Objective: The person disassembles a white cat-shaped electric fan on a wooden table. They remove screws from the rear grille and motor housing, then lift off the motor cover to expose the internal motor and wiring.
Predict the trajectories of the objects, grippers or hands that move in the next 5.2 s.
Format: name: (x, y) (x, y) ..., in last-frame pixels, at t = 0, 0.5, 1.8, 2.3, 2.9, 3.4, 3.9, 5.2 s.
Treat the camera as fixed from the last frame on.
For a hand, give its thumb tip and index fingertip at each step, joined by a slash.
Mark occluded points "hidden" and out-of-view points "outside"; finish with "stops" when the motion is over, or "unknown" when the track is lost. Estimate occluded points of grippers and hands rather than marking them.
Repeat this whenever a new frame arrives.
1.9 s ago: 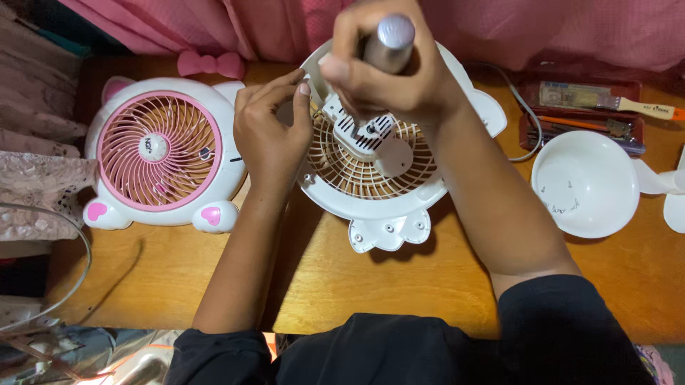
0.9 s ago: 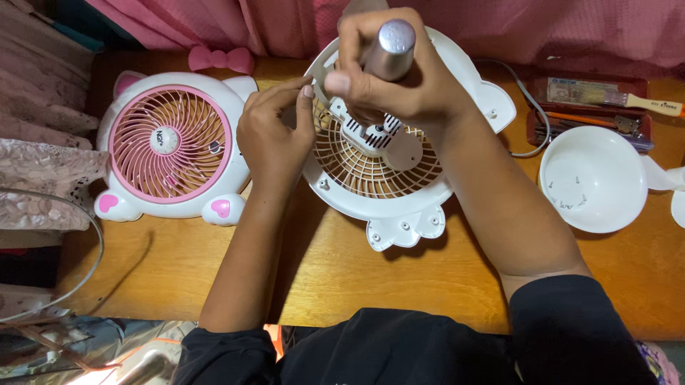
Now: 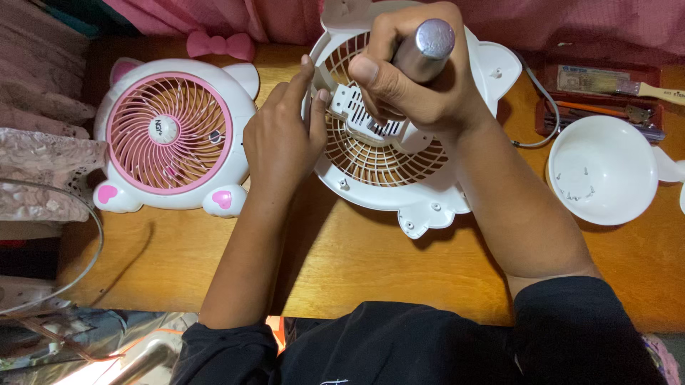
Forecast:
silver electric screwdriver: (417, 62) (392, 53) (388, 59) (409, 54) (407, 44) (406, 42) (405, 37) (389, 43)
right hand: (355, 63)/(385, 87) (355, 78)/(389, 31) (371, 85)/(375, 32) (384, 83)/(404, 41) (384, 64)/(422, 21) (370, 57)/(399, 21) (373, 40)/(403, 3) (366, 81)/(390, 31)

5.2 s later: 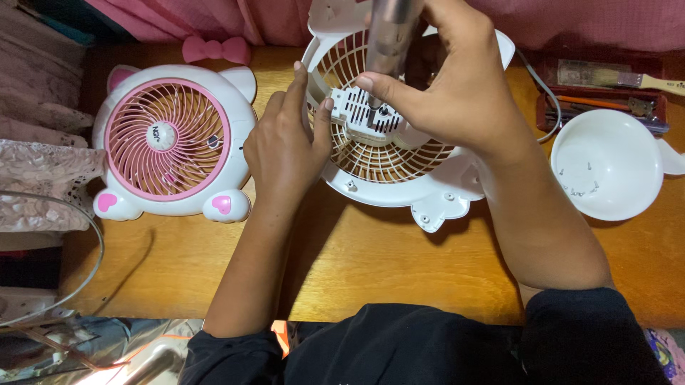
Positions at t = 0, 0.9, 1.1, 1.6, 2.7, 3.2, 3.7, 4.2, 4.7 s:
silver electric screwdriver: (387, 45) (392, 42) (397, 46) (434, 57) outside outside outside (669, 107) (666, 105)
white fan rear grille housing: (391, 109) (387, 107) (388, 107) (388, 105) (429, 97) stops
left hand: (328, 102)/(299, 65) (326, 103)/(296, 65) (325, 106)/(298, 64) (338, 115)/(303, 64) outside outside outside outside (677, 162)/outside
right hand: (365, 84)/(388, 33) (362, 75)/(385, 30) (374, 86)/(403, 28) (408, 82)/(444, 38) outside outside outside outside outside

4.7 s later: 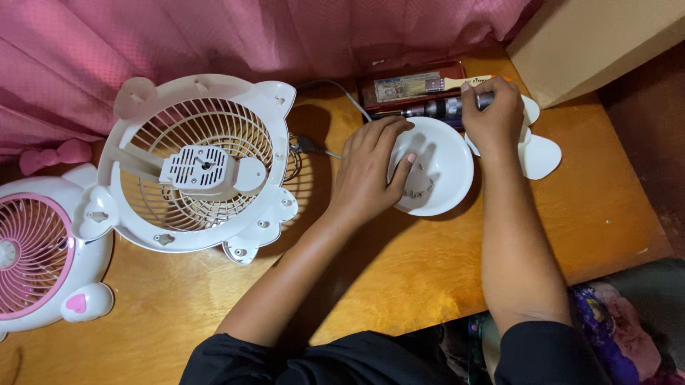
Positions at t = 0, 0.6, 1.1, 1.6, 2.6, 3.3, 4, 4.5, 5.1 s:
white fan rear grille housing: (196, 164) (196, 164) (196, 164) (176, 167) (182, 164) (173, 168) (175, 171) stops
white slotted motor cover: (201, 169) (201, 169) (201, 169) (220, 167) (232, 169) (229, 169) (234, 175) stops
left hand: (412, 158)/(406, 126) (430, 189)/(434, 153) (263, 185)/(246, 158) (160, 194)/(159, 174) (188, 188)/(147, 149) (157, 180)/(136, 154) (156, 211)/(142, 160) (146, 199)/(133, 157) (152, 194)/(141, 159)
right hand: (464, 85)/(478, 95) (466, 86)/(475, 87) (335, 139)/(346, 137) (203, 202)/(184, 164) (221, 184)/(187, 155) (219, 192)/(184, 153) (207, 203)/(182, 147) (208, 208)/(180, 150) (210, 209)/(181, 152)

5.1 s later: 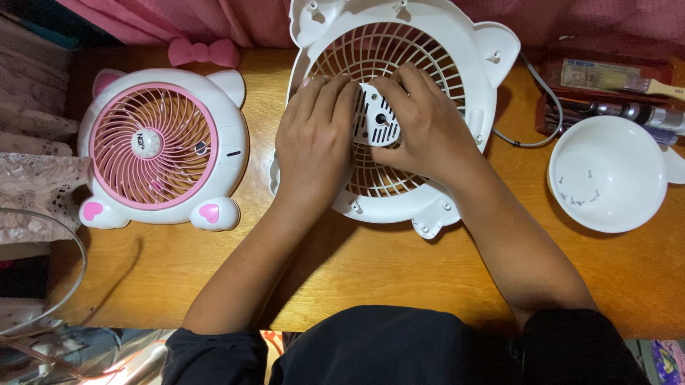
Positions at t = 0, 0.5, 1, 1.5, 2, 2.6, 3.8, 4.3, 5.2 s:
white fan rear grille housing: (387, 109) (386, 106) (384, 112) (374, 106) (372, 104) (379, 105) stops
white slotted motor cover: (377, 115) (377, 112) (392, 72) (396, 58) (385, 95) (408, 171) (499, 185) outside (624, 193)
left hand: (335, 121)/(347, 79) (331, 111)/(343, 66) (323, 103)/(306, 46) (343, 109)/(350, 86) (369, 118)/(352, 86) (364, 136)/(361, 123) (431, 165)/(438, 149) (587, 230)/(592, 194) (588, 225)/(597, 203)
right hand: (377, 152)/(377, 80) (374, 152)/(375, 73) (380, 121)/(408, 37) (387, 104)/(412, 32) (406, 126)/(393, 64) (403, 198)/(417, 110) (488, 206)/(489, 126) outside/(655, 169) (650, 163)/(616, 161)

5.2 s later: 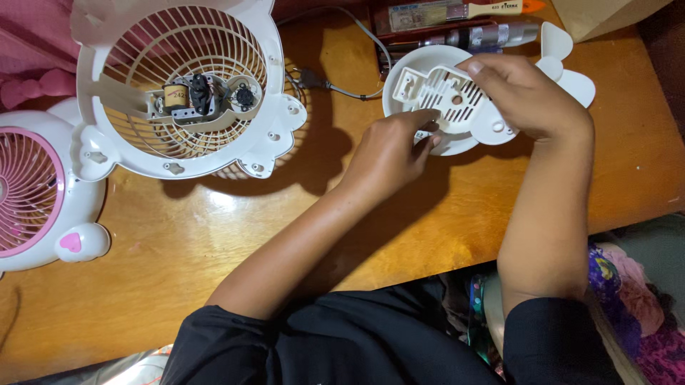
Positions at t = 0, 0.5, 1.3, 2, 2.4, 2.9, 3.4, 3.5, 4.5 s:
white slotted motor cover: (449, 99) (450, 95) (447, 98) (441, 96) (440, 94) (432, 87) (433, 89) (433, 91) (439, 97)
left hand: (436, 140)/(436, 118) (418, 146)/(433, 114) (406, 134)/(413, 83) (436, 147)/(445, 96) (412, 128)/(429, 113) (408, 121)/(423, 108) (407, 123)/(423, 110) (408, 126)/(426, 111) (414, 131)/(431, 116)
right hand: (469, 68)/(453, 79) (474, 62)/(459, 69) (475, 64)/(459, 71) (470, 63)/(451, 64) (466, 59)/(446, 53) (462, 83)/(456, 52) (463, 77)/(455, 50) (452, 76)/(449, 60) (475, 62)/(470, 65)

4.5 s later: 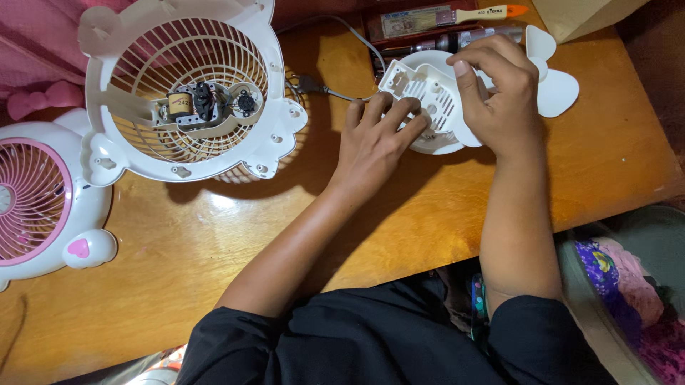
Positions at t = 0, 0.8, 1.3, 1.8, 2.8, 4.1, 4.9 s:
white fan rear grille housing: (185, 88) (185, 88) (185, 88) (185, 88) (185, 88) (185, 88) (211, 105)
white slotted motor cover: (428, 98) (421, 43) (411, 57) (525, 59) (535, 119) (514, 128) (514, 128)
left hand: (405, 133)/(422, 117) (397, 90)/(386, 71) (399, 92)/(396, 68) (439, 149)/(457, 129) (466, 146)/(483, 127) (346, 169)/(352, 132) (227, 170)/(221, 172)
right hand: (461, 63)/(456, 66) (459, 102)/(468, 30) (400, 101)/(440, 26) (512, 95)/(554, 39) (517, 138)/(566, 100) (359, 144)/(344, 108) (265, 181)/(246, 155)

